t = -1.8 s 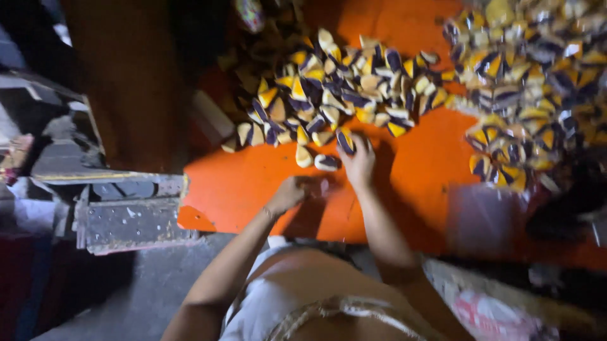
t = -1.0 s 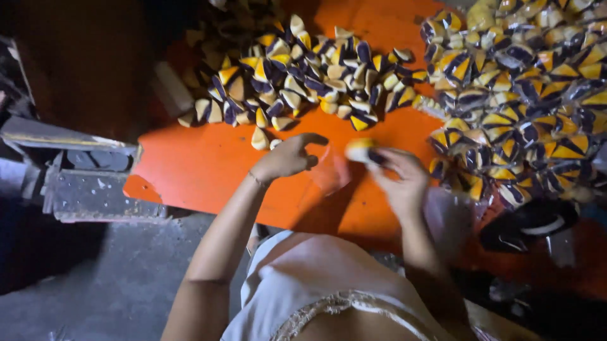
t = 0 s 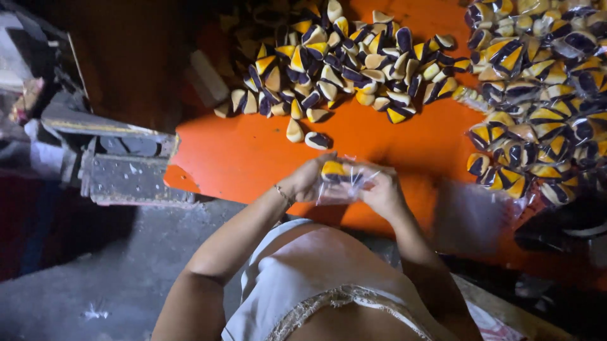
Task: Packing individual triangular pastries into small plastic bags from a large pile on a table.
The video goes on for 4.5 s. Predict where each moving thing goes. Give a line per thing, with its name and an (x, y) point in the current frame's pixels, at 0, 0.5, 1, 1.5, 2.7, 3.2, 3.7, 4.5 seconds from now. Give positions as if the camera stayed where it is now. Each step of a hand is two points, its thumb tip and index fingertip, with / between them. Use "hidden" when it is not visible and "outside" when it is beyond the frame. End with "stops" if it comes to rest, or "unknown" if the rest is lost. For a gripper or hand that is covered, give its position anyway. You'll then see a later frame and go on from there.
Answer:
small clear plastic bag: (343, 182) (286, 184) (266, 174) (290, 170) (233, 179) (254, 169) (295, 173) (402, 219)
yellow and purple triangular pastry: (335, 171) (276, 199) (250, 192) (283, 194) (217, 199) (236, 187) (287, 189) (388, 227)
yellow and purple triangular pastry: (318, 141) (318, 141) (317, 130) (320, 116) (202, 175) (225, 161) (283, 157) hidden
yellow and purple triangular pastry: (318, 115) (318, 115) (318, 115) (318, 115) (318, 115) (318, 115) (309, 173) hidden
left hand: (339, 154)/(348, 171) (293, 187)/(295, 183) (250, 172)/(251, 170) (277, 170)/(279, 166) (219, 179)/(218, 172) (240, 170)/(241, 160) (295, 176)/(290, 157) (411, 207)/(410, 194)
right hand: (341, 188)/(344, 171) (285, 203)/(284, 194) (318, 141)/(316, 126) (320, 125)/(324, 107) (326, 137)/(320, 131) (327, 122)/(325, 112) (309, 178)/(317, 156) (416, 221)/(412, 219)

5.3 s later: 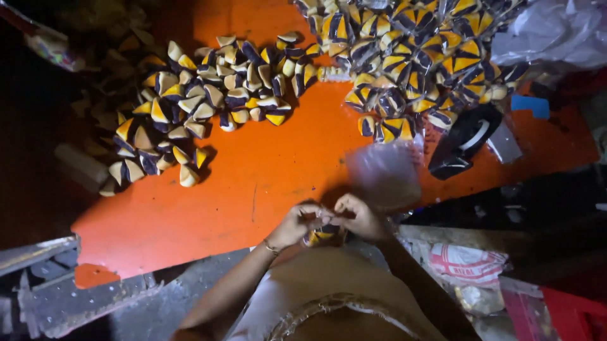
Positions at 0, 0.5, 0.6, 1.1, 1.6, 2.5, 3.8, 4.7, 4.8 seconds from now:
small clear plastic bag: (324, 227) (304, 234) (308, 238) (400, 195) (415, 181) hidden hidden hidden hidden
small clear plastic bag: hidden hidden hidden hidden hidden (358, 169) (221, 212) (280, 210) (285, 212)
yellow and purple triangular pastry: hidden hidden hidden hidden hidden hidden (289, 88) (286, 125) (285, 127)
left hand: (329, 219)/(325, 217) (300, 227)/(300, 222) (315, 222)/(310, 221) (400, 177)/(402, 166) (411, 174)/(409, 174) (357, 171)/(355, 162) (215, 210)/(219, 218) (259, 200)/(265, 185) (258, 201)/(266, 187)
right hand: (330, 219)/(334, 206) (313, 224)/(312, 231) (318, 222)/(315, 233) (455, 150)/(460, 153) (415, 169)/(418, 162) (358, 151)/(358, 150) (288, 92)/(285, 83) (293, 130)/(283, 115) (286, 145)/(284, 124)

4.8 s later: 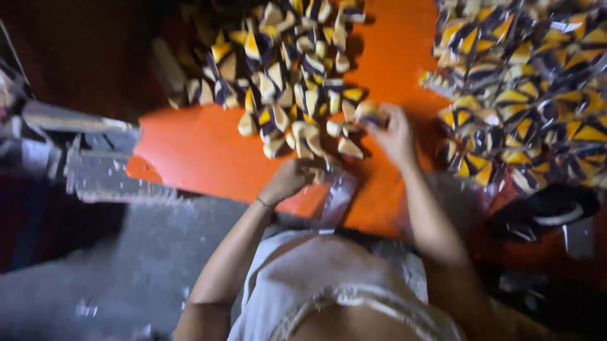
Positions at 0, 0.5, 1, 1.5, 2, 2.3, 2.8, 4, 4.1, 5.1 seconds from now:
small clear plastic bag: (334, 197) (301, 164) (272, 190) (288, 177) (301, 176) (299, 173) (266, 170) (304, 163) (305, 163) (271, 171)
yellow and purple triangular pastry: (371, 115) (291, 170) (255, 201) (265, 190) (285, 194) (279, 192) (251, 183) (289, 182) (292, 183) (266, 189)
yellow and purple triangular pastry: hidden hidden hidden hidden (342, 135) (335, 144) (246, 158) (272, 159) (274, 161) (260, 157)
yellow and purple triangular pastry: (350, 148) (350, 148) (350, 148) (351, 133) (372, 142) (384, 148) stops
yellow and purple triangular pastry: hidden hidden hidden hidden hidden hidden hidden (348, 127) (360, 117) (278, 175)
left hand: (315, 174)/(326, 164) (296, 192)/(301, 196) (276, 188)/(277, 194) (269, 168)/(269, 172) (284, 176)/(287, 177) (279, 168)/(283, 169) (261, 168)/(265, 170) (285, 156)/(291, 155) (288, 158)/(293, 156) (272, 162)/(272, 151)
right hand: (362, 132)/(371, 111) (304, 186)/(307, 177) (254, 202)/(255, 183) (344, 134)/(351, 130) (346, 147)/(347, 131) (338, 150)/(339, 134) (282, 164)/(282, 150) (359, 141)/(359, 132) (365, 134)/(366, 121) (278, 168)/(283, 155)

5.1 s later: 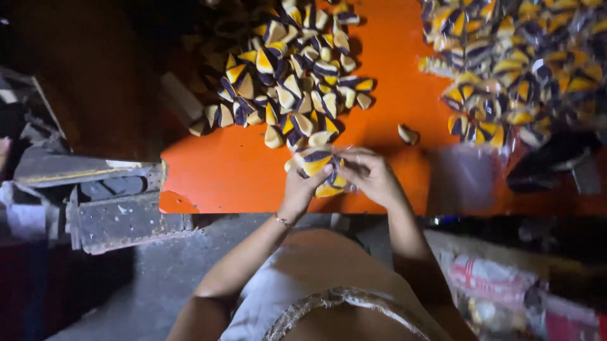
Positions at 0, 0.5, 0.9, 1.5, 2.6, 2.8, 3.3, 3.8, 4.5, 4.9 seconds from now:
small clear plastic bag: (330, 171) (335, 177) (372, 179) (461, 185) (467, 204) (442, 207) (436, 215) (516, 201) (513, 190) (587, 72)
yellow and purple triangular pastry: (329, 189) (330, 200) (364, 198) (460, 204) hidden hidden hidden hidden hidden hidden
yellow and purple triangular pastry: (316, 161) (324, 162) (361, 163) (440, 168) hidden hidden hidden hidden hidden hidden
yellow and purple triangular pastry: (339, 173) (349, 171) (381, 179) (459, 186) hidden hidden hidden hidden hidden hidden
left hand: (331, 162)/(323, 154) (347, 171)/(343, 156) (379, 172)/(377, 167) (450, 185)/(442, 150) (473, 206)/(474, 205) (435, 202)/(436, 201) (434, 212)/(426, 207) (503, 185)/(516, 172) (498, 195)/(489, 194) (445, 196)/(456, 185)
right hand: (338, 167)/(339, 154) (353, 188)/(353, 183) (385, 190)/(387, 181) (474, 188)/(472, 186) (446, 201)/(451, 191) (433, 205)/(434, 200) (433, 210)/(424, 214) (551, 163)/(549, 171) (497, 186)/(502, 178) outside

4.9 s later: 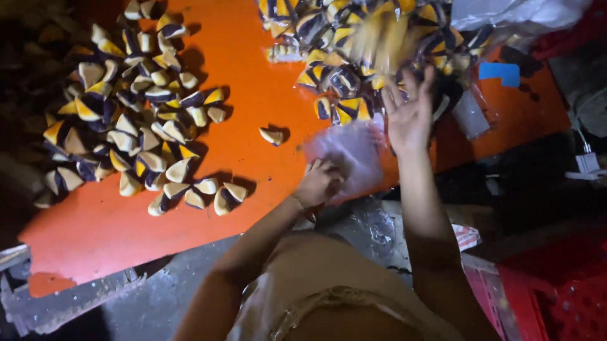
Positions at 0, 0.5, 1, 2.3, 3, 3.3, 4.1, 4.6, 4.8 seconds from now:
small clear plastic bag: (383, 40) hidden hidden (243, 45) stops
small clear plastic bag: hidden (320, 166) (193, 250) (179, 243) (170, 242) (140, 257) (109, 263) (130, 266) (126, 253)
yellow and purple triangular pastry: (271, 136) (271, 136) hidden (188, 253) (185, 266) (157, 276) (141, 269) (157, 276) (148, 276)
yellow and purple triangular pastry: hidden hidden hidden hidden (249, 140) (222, 145) (93, 251) (121, 265) (103, 269)
left hand: (333, 190)/(340, 177) (308, 171)/(309, 160) (169, 246)/(179, 236) (175, 222)/(190, 215) (154, 241)/(155, 242) (120, 252)/(122, 252) (106, 252)/(123, 237) (141, 263)/(145, 243) (126, 262)/(117, 255)
right hand: (410, 82)/(410, 69) (318, 152)/(317, 151) (260, 143)/(256, 120) (166, 268)/(153, 258) (255, 142)/(252, 135) (225, 154)/(220, 139) (100, 253)/(94, 240) (130, 256)/(120, 249) (175, 170)/(180, 154)

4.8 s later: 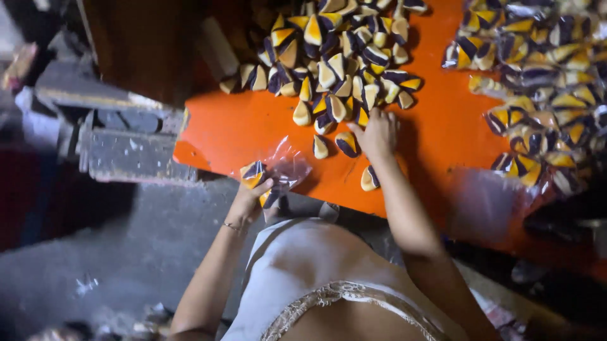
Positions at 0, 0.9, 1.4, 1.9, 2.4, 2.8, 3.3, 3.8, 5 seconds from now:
small clear plastic bag: (277, 171) (233, 174) (246, 165) (283, 175) (404, 200) (392, 250) (364, 226) (369, 223) (506, 242)
yellow and purple triangular pastry: (268, 198) (219, 197) (224, 184) (277, 198) (398, 230) hidden hidden hidden hidden
yellow and purple triangular pastry: (253, 173) (208, 170) (224, 154) (275, 163) (381, 197) hidden hidden hidden hidden
yellow and purple triangular pastry: hidden (332, 162) (325, 156) (288, 172) (403, 208) hidden hidden hidden hidden
left hand: (278, 180)/(265, 168) (229, 181)/(223, 164) (237, 176)/(244, 150) (296, 175)/(303, 165) (391, 221)/(393, 190) (406, 226)/(393, 231) (375, 223)/(371, 222) (365, 214)/(366, 210) (523, 224)/(525, 224)
right hand: (354, 126)/(369, 117) (320, 159)/(334, 154) (317, 154)/(334, 148) (284, 192)/(286, 182) (416, 212)/(422, 215) (400, 251)/(396, 246) (376, 208)/(377, 197) (381, 220)/(376, 220) (515, 223)/(522, 219)

